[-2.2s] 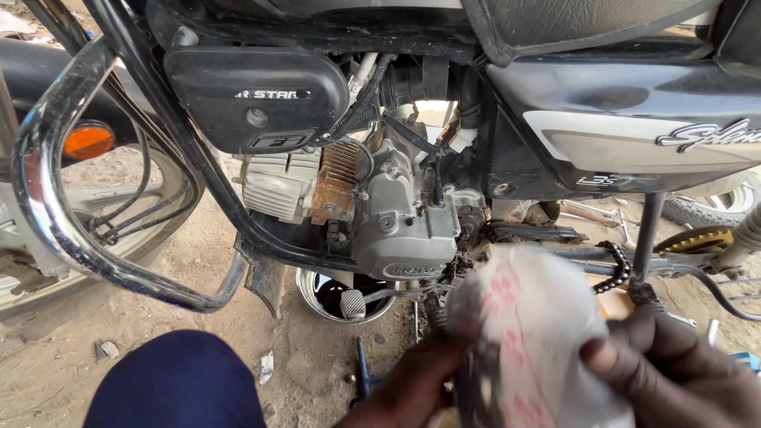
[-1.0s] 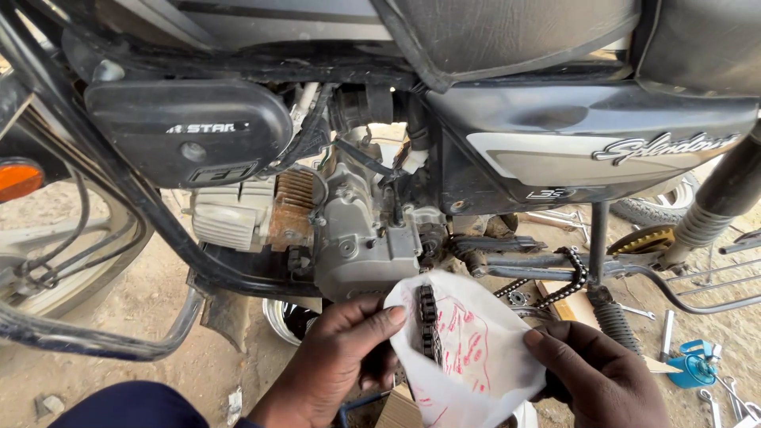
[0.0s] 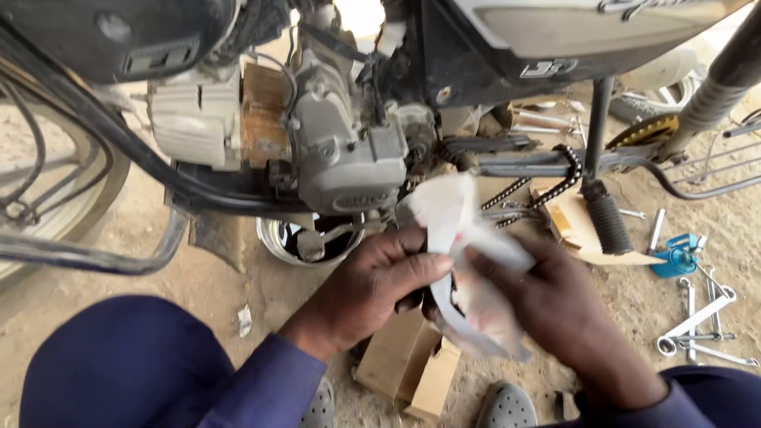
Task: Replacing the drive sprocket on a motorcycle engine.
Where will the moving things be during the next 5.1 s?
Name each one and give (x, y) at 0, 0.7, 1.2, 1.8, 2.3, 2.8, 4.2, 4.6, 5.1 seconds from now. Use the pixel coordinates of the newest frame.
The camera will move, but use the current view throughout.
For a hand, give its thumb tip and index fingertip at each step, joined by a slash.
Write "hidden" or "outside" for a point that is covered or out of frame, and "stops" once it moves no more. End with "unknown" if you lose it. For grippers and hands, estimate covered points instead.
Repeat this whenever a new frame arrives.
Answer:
white plastic bag with red print: (466, 267) (528, 327) (494, 314) (452, 329) (429, 344) (431, 344) (444, 318) (446, 325) (486, 289)
small brown cardboard box: (408, 363) (415, 341) (444, 350) (422, 346) (413, 340) (432, 338) (433, 332) (428, 327) (438, 324)
new steel roller chain: (475, 285) (521, 330) (507, 298) (453, 315) hidden hidden hidden hidden (441, 317)
left hand: (440, 263)/(458, 273) (415, 350)/(391, 327) (403, 342)/(395, 342) (382, 354)/(385, 348) (376, 343)/(374, 340) (357, 335)/(352, 337) (366, 332)/(361, 335) (361, 328)/(356, 332) (366, 322)/(359, 328)
right hand: (465, 264)/(463, 260) (576, 300)/(582, 290) (533, 279)/(535, 281) (478, 316)/(480, 319) (458, 331)/(469, 316) (467, 343)/(483, 344) (476, 303)/(483, 309) (486, 311)/(486, 322) (505, 290)/(515, 285)

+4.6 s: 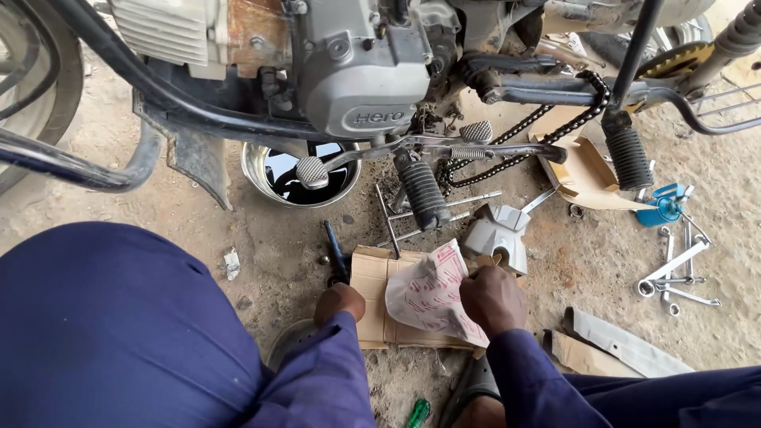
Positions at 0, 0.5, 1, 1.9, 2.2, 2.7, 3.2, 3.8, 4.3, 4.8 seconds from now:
white plastic bag with red print: (433, 297) (479, 259) (499, 240) (447, 246) stops
small brown cardboard box: (410, 300) (421, 297) (430, 302) (431, 308) (432, 308) (433, 307) (439, 314) (394, 260) stops
new steel roller chain: hidden (439, 286) (460, 298) stops
small gold drive sprocket: hidden hidden (452, 302) (452, 302) (451, 302) (425, 320) (456, 326) (588, 350) (524, 278) (506, 233)
left hand: (338, 299)/(331, 304) (343, 293)/(335, 300) (347, 286)/(338, 297) (367, 279)/(349, 280) (364, 279)/(348, 278) (363, 281)/(348, 277) (368, 281)/(344, 279) (489, 260)/(501, 308) (454, 219)/(470, 246) (453, 203)/(487, 247)
right hand: (477, 282)/(475, 294) (499, 260)/(509, 256) (565, 223)/(563, 233) (454, 317)/(465, 282) (445, 321)/(443, 307) (411, 328)/(424, 328) (405, 337)/(414, 346) (590, 308)/(557, 289) (489, 274)/(490, 259) (477, 266)/(472, 258)

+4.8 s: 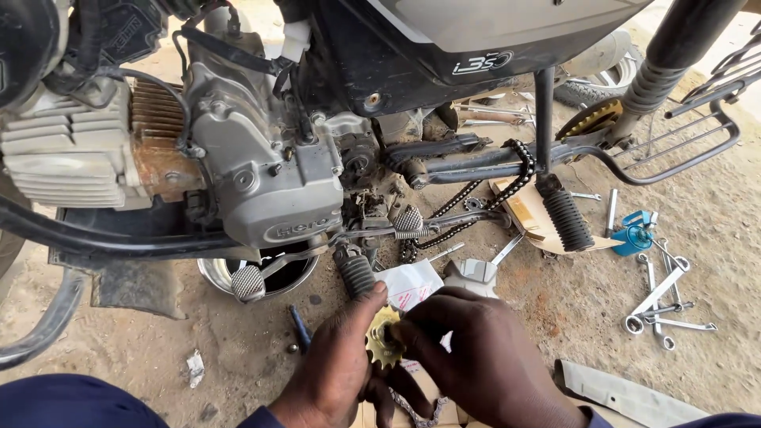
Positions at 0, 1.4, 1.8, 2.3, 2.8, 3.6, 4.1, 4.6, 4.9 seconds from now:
small gold drive sprocket: (386, 336) (375, 354) (380, 356) (385, 358) (382, 363) (368, 360) stops
left hand: (375, 285)/(418, 315) (376, 287)/(417, 318) (387, 334)/(388, 298) (370, 301)/(388, 314) (360, 298)/(380, 312) (343, 284)/(367, 297) (348, 285)/(397, 302) (355, 290)/(404, 304) (356, 289)/(406, 306)
right hand: (408, 338)/(405, 328) (399, 344)/(399, 333) (410, 360)/(405, 341) (395, 364)/(394, 341) (404, 372)/(390, 348) (400, 365)/(392, 342) (399, 369)/(390, 344) (405, 375)/(386, 350) (408, 368)/(394, 345)

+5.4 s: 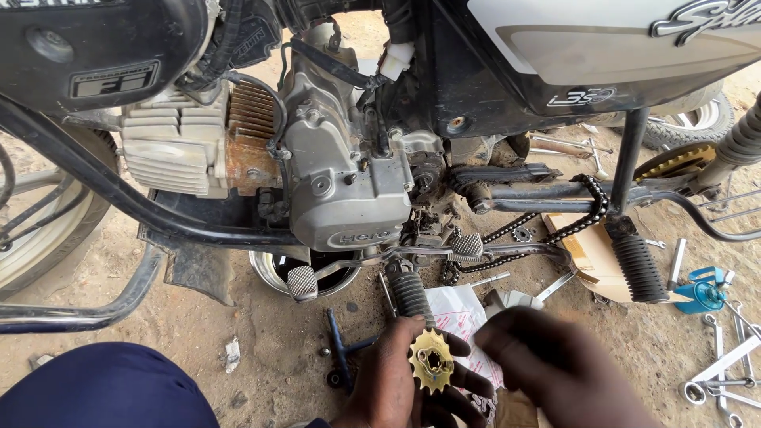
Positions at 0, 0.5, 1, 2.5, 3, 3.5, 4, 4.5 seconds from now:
gold sprocket retainer plate: (433, 360) (442, 379) (440, 378) (439, 377) (440, 375) (439, 371) (442, 358) hidden
left hand: (420, 319)/(460, 339) (412, 315)/(450, 333) (413, 314)/(451, 331) (412, 315)/(448, 333) (409, 313)/(448, 331) (410, 312)/(446, 326) (407, 305)/(460, 336) (405, 302)/(444, 317)
right hand: (496, 348)/(490, 339) (460, 372)/(460, 351) (459, 373)/(449, 350) (454, 372)/(455, 353) (454, 369)/(448, 345) (455, 364)/(444, 341) (531, 298)/(509, 305) (452, 361)/(457, 341)

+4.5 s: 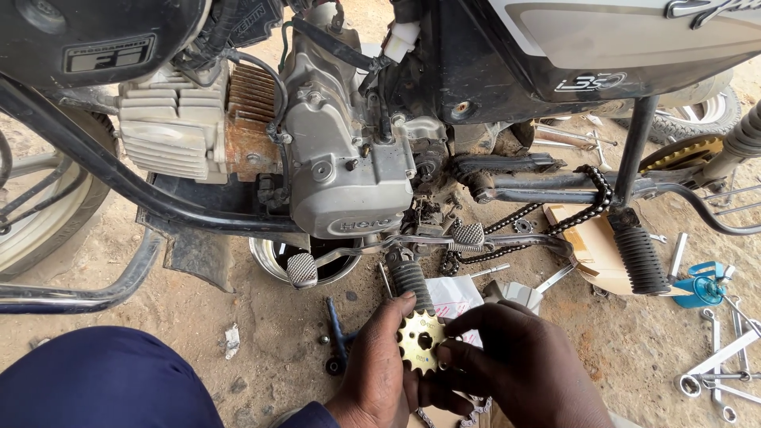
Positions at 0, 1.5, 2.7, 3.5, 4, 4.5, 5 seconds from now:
small gold drive sprocket: (423, 341) (455, 211) (429, 185) stops
left hand: (406, 294)/(445, 310) (462, 275)/(465, 248) (462, 235)/(429, 187) (463, 231)/(420, 193) (459, 228)/(419, 192) (456, 230)/(432, 192) (456, 227)/(430, 190)
right hand: (452, 354)/(457, 335) (475, 215)/(483, 202) (448, 178)/(444, 171) stops

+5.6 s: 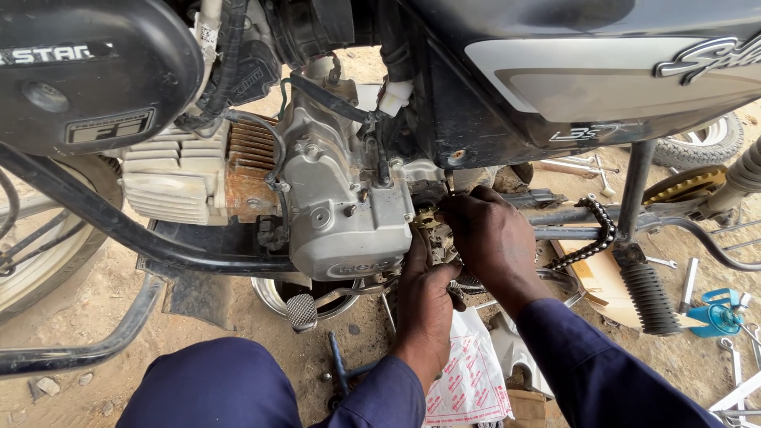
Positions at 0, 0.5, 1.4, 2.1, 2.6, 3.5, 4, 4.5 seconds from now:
right hand: (447, 214)/(442, 207) (447, 213)/(444, 204) (432, 210)/(423, 196) (442, 209)/(436, 202) (444, 212)/(438, 203) (441, 209)/(440, 202) stops

